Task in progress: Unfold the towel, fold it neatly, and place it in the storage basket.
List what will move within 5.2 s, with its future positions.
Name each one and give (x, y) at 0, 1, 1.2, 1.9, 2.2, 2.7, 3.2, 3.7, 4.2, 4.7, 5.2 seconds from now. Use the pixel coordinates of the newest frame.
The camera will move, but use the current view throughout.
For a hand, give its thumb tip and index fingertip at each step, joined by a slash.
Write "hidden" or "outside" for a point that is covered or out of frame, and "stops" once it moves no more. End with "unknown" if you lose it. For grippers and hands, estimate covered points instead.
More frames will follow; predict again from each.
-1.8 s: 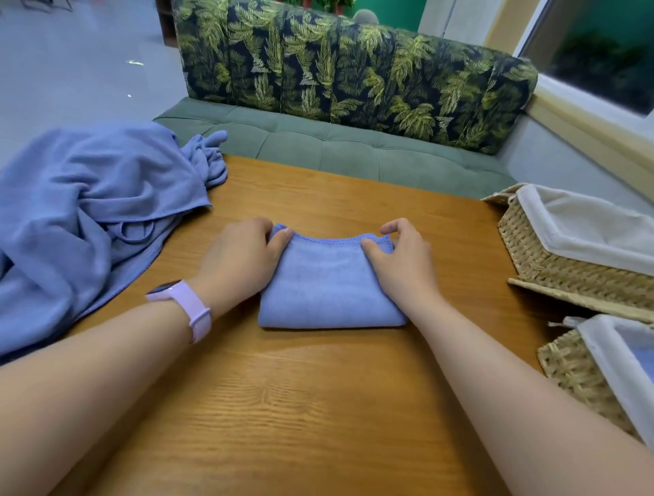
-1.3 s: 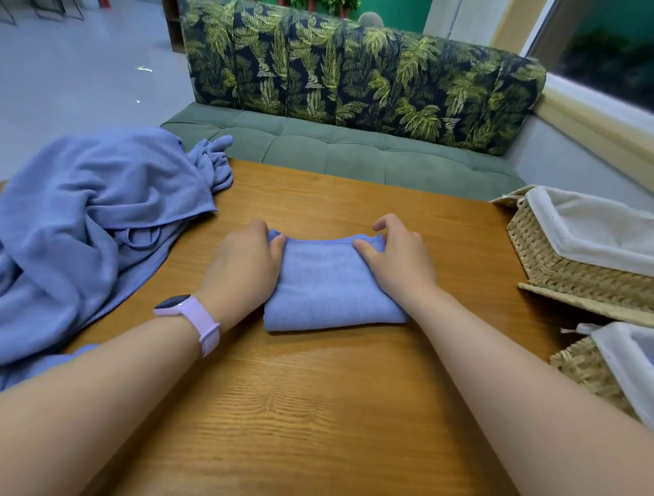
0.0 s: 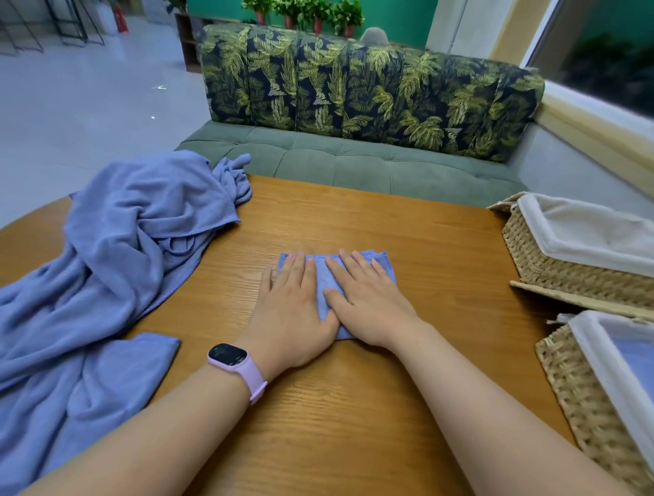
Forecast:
blue towel: (329, 291) (333, 364) (340, 384) (345, 392) (340, 387) (346, 383) (347, 364) (341, 343) (346, 335) (353, 341) (336, 340)
left hand: (335, 300)/(310, 256) (327, 387)/(325, 312) (327, 385)/(310, 305) (311, 360)/(280, 389) (310, 386)/(282, 369) (321, 396)/(324, 378) (306, 353)/(273, 383) (304, 306)/(274, 353) (359, 393)/(368, 373) (367, 362)/(354, 300) (344, 353)/(341, 297)
right hand: (330, 286)/(329, 255) (329, 367)/(338, 315) (360, 374)/(370, 349) (360, 401)/(401, 397) (335, 419)/(346, 379) (375, 448)/(350, 403) (363, 423)/(375, 351) (380, 325)/(399, 354) (379, 321)/(410, 337) (385, 312)/(409, 327) (329, 313)/(333, 296)

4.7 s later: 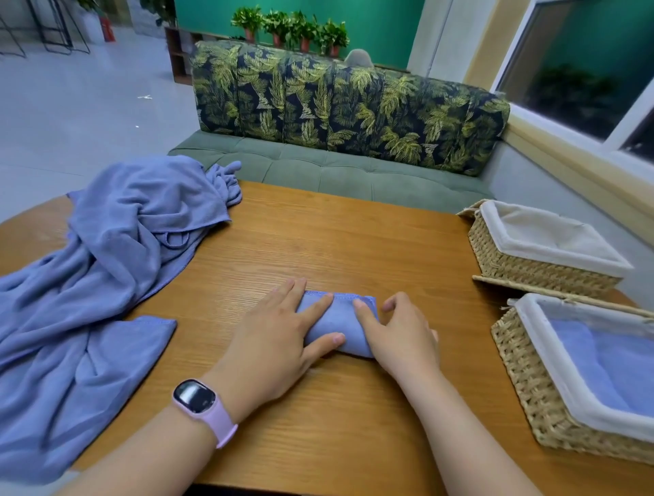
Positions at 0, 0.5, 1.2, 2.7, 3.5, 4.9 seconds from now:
blue towel: (332, 322) (318, 322) (312, 321) (594, 344) (595, 363) (594, 365)
left hand: (343, 335)/(333, 287) (323, 329)/(322, 284) (296, 317)/(276, 281) (602, 268)/(570, 233) outside/(617, 321) (591, 351)/(578, 313)
right hand: (360, 298)/(382, 312) (311, 297)/(315, 286) (325, 307)/(340, 305) (635, 325)/(603, 333) (605, 352)/(584, 362) (607, 315)/(609, 302)

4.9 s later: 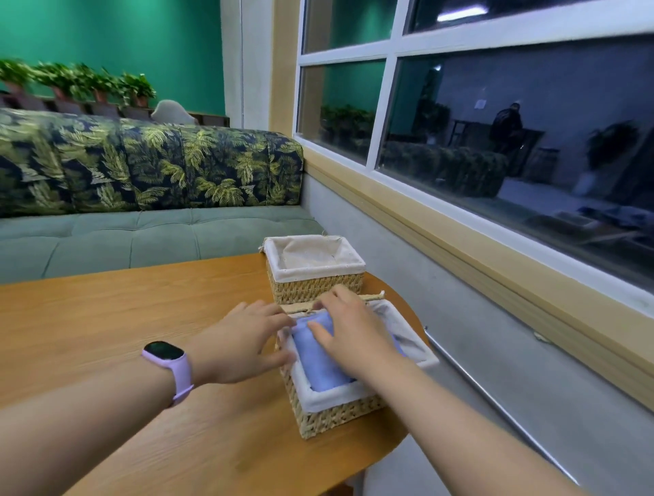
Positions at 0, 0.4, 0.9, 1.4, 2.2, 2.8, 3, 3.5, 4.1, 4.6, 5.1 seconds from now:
blue towel: (322, 355) (315, 335) stops
blue towel with yoga fitness logo: outside outside outside outside outside outside outside (11, 474) (33, 438) (45, 459) (11, 435)
left hand: (301, 352)/(303, 321) (133, 355)/(134, 337) outside outside outside outside outside outside/(29, 320) outside outside/(34, 367) outside
right hand: (308, 319)/(314, 307) (145, 337)/(155, 324) outside outside outside outside outside (48, 310)/(25, 314) (84, 265)/(53, 294) (26, 320)/(17, 358) (106, 321)/(99, 309)

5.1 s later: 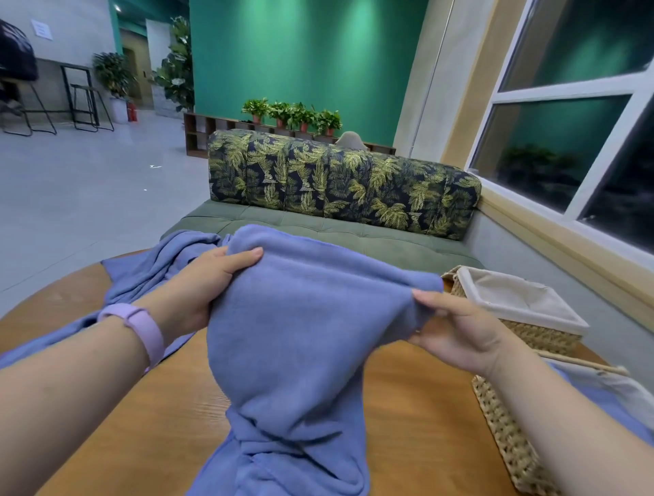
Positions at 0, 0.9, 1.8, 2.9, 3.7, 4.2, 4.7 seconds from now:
blue towel with yoga fitness logo: (301, 358) (318, 378) (321, 343) (325, 334) (314, 358) (310, 358) (309, 374)
left hand: (267, 252)/(276, 256) (266, 290)/(257, 285) (317, 294)/(292, 271) (306, 267)/(291, 271) (270, 326)/(243, 346) (265, 400)/(242, 406) (238, 418)/(238, 431)
right hand: (406, 299)/(378, 288) (376, 314)/(371, 316) (340, 295)/(357, 279) (346, 275)/(353, 273) (375, 345)/(383, 367) (333, 392)/(333, 389) (321, 399)/(334, 410)

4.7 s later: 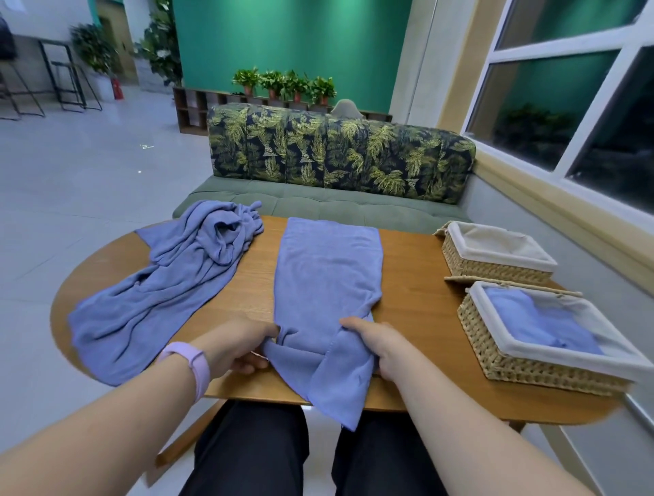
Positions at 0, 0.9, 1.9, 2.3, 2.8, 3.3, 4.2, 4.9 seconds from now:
blue towel with yoga fitness logo: (325, 307) (331, 316) (335, 343) (333, 344) (334, 337) (335, 329) (338, 301) (329, 272)
left hand: (276, 334)/(276, 344) (283, 363)/(272, 376) (240, 423)/(231, 419) (236, 452)/(222, 449) outside/(266, 467) (267, 453)/(265, 444) (270, 279)/(270, 290) (282, 202)/(283, 210)
right hand: (337, 320)/(347, 331) (397, 366)/(389, 368) (418, 421)/(424, 424) (414, 454)/(411, 461) (407, 456)/(369, 427) (363, 451)/(331, 413) (416, 305)/(403, 305) (374, 224)/(373, 233)

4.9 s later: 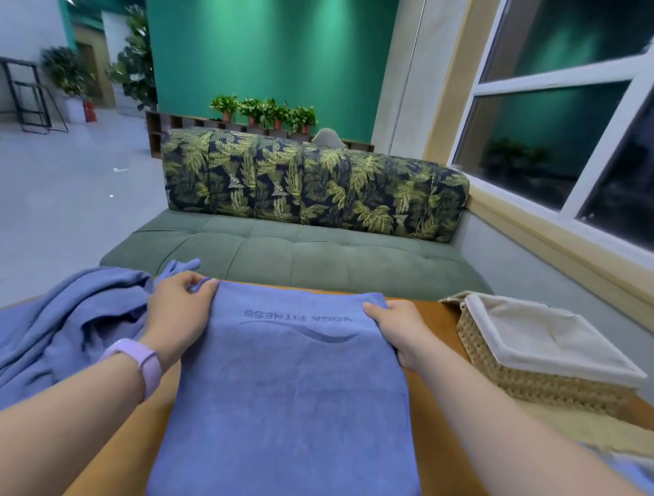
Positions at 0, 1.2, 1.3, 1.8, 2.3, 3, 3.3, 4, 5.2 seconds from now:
blue towel with yoga fitness logo: (291, 384) (298, 374) (303, 375) (293, 415) (277, 494) outside outside outside (264, 472)
left hand: (214, 277)/(215, 290) (279, 327)/(280, 328) (283, 340)/(274, 347) (269, 399)/(250, 357) (243, 493)/(214, 429) outside/(183, 491) outside/(185, 484) outside (157, 376)/(131, 438)
right hand: (363, 307)/(360, 320) (322, 317)/(317, 314) (326, 330)/(326, 324) (306, 409)/(337, 361) outside/(328, 428) outside/(325, 489) outside/(323, 489) outside (361, 394)/(364, 409)

